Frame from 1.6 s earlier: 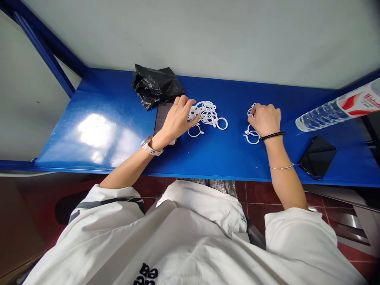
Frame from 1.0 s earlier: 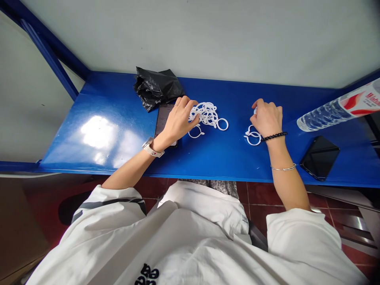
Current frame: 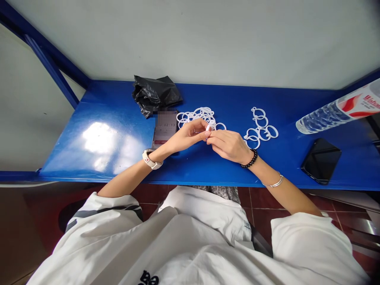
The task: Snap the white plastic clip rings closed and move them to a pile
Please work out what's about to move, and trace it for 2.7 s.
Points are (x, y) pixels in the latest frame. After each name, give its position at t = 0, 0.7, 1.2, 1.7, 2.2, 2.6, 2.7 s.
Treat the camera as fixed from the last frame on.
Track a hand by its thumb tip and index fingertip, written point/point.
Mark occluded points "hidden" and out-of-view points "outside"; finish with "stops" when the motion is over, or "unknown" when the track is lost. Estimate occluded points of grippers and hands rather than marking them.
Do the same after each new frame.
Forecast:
white plastic clip ring: (208, 128) (207, 134) (207, 136) stops
left hand: (215, 133)/(209, 133) (211, 143)/(210, 129) (211, 134)/(210, 132) (213, 136)/(214, 135) stops
right hand: (211, 141)/(205, 146) (211, 130)/(212, 129) (209, 134)/(209, 135) (210, 135)/(210, 136) (210, 135)/(211, 139) stops

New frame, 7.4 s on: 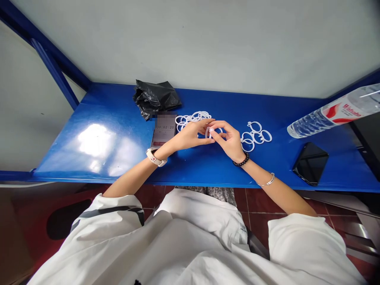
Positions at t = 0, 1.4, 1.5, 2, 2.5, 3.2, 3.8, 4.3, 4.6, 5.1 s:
white plastic clip ring: (210, 132) (210, 133) (209, 133) (208, 129) (201, 121) hidden hidden hidden hidden hidden
white plastic clip ring: (256, 127) (256, 127) (256, 127) (256, 127) (253, 125) (250, 123) (251, 116) (212, 133) (209, 134) (208, 134)
left hand: (217, 141)/(217, 121) (211, 136)/(212, 134) (211, 136)/(212, 134) (210, 135)/(212, 124) (198, 127)/(202, 119) (200, 127)/(201, 116) (201, 123)/(202, 117) (213, 136)/(211, 120) (215, 143)/(212, 131) (211, 138)/(211, 132)
right hand: (210, 131)/(210, 130) (211, 132)/(213, 136) (211, 132)/(214, 137) (211, 130)/(213, 133) (228, 118)/(229, 116) (249, 125)/(246, 121) (247, 115)/(242, 113) (212, 130)/(210, 128) (210, 133)/(209, 128) (211, 130)/(209, 128)

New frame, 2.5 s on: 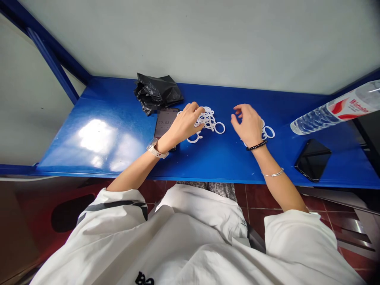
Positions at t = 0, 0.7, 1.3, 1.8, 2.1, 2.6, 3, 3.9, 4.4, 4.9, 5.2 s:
white plastic clip ring: (256, 121) (253, 120) (254, 112) (216, 128) (212, 130) (210, 129) (211, 129) (209, 125) (206, 130) stops
left hand: (200, 123)/(204, 114) (202, 123)/(203, 112) (203, 119)/(204, 113) (215, 132)/(213, 116) (218, 139)/(214, 127) (213, 134)/(213, 128) (214, 133)/(214, 127) (212, 128)/(212, 124) (210, 131)/(207, 132) (212, 131)/(205, 138) (212, 130)/(206, 139)
right hand: (231, 114)/(232, 112) (252, 121)/(249, 118) (250, 111)/(245, 109) (215, 125)/(213, 123) (213, 129)/(212, 124) (214, 125)/(212, 124) (215, 124)/(214, 124) (215, 126)/(215, 126) (213, 129)/(214, 136) stops

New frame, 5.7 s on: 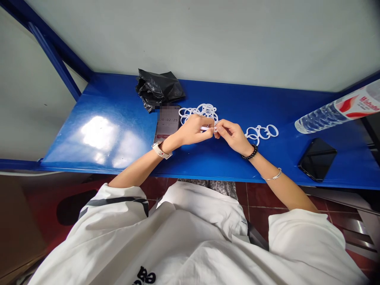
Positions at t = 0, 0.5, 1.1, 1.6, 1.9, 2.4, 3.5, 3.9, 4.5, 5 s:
white plastic clip ring: (208, 128) (205, 116) hidden hidden hidden hidden hidden hidden hidden hidden
white plastic clip ring: hidden (254, 139) (254, 139) (254, 139) (254, 139) (254, 139) (254, 138) (250, 129) (216, 131) (217, 127)
left hand: (215, 128)/(208, 135) (206, 119)/(207, 113) (201, 119)/(205, 112) (209, 125)/(210, 109) (201, 144)/(208, 108) (205, 140)/(212, 110) (206, 123)/(213, 105) (207, 120)/(213, 108) (217, 137)/(215, 127) (221, 138)/(215, 130)
right hand: (216, 126)/(216, 134) (223, 116)/(222, 119) (212, 126)/(212, 125) (216, 118)/(217, 124) (218, 114)/(220, 119) (217, 120)/(216, 119) (254, 133)/(255, 134) (249, 128)/(253, 128) (215, 128)/(221, 128) (214, 125)/(221, 126)

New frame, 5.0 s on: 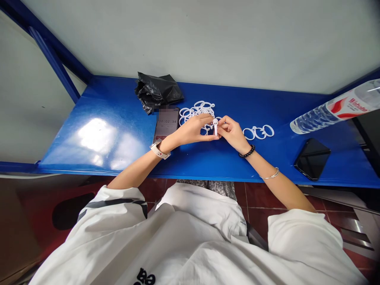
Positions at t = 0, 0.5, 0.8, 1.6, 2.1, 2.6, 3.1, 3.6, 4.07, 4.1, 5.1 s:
white plastic clip ring: (215, 128) (213, 128) (215, 128) (215, 124) (214, 127) (215, 133) (216, 134) (216, 134) (215, 133) (215, 132) (200, 119)
left hand: (219, 138)/(213, 131) (213, 135)/(215, 127) (213, 136)/(214, 130) (217, 134)/(219, 119) (223, 136)/(220, 125) (226, 133)/(220, 134) (222, 141)/(217, 136) (222, 140)/(218, 137) (223, 141)/(219, 133) (222, 140)/(220, 130) (203, 123)/(201, 118)
right hand: (212, 126)/(219, 127) (214, 128)/(214, 120) (209, 133)/(210, 120) (211, 129)/(210, 120) (211, 133)/(209, 123) (212, 131)/(208, 131) (214, 131)/(210, 133) (215, 129)/(211, 133) (218, 126)/(211, 131) (219, 124)/(211, 130) (247, 124)/(242, 123)

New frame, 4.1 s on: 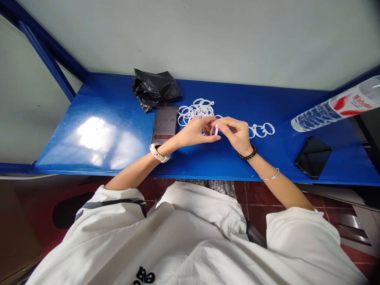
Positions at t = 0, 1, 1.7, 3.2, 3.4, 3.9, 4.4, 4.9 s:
white plastic clip ring: (214, 131) (200, 117) hidden hidden hidden hidden hidden hidden
white plastic clip ring: (251, 132) (251, 132) (228, 135) (216, 127) (216, 127) (216, 132) stops
left hand: (222, 138)/(220, 128) (202, 121)/(200, 116) (206, 125)/(204, 119) (219, 137)/(221, 120) (218, 135)/(218, 124) (219, 138)/(217, 132) (222, 138)/(220, 127) (221, 128)/(216, 129)
right hand: (218, 123)/(211, 128) (247, 122)/(242, 121) (230, 130)/(234, 132) (221, 122)/(217, 123) (222, 125)/(217, 124) (218, 129)/(217, 131) stops

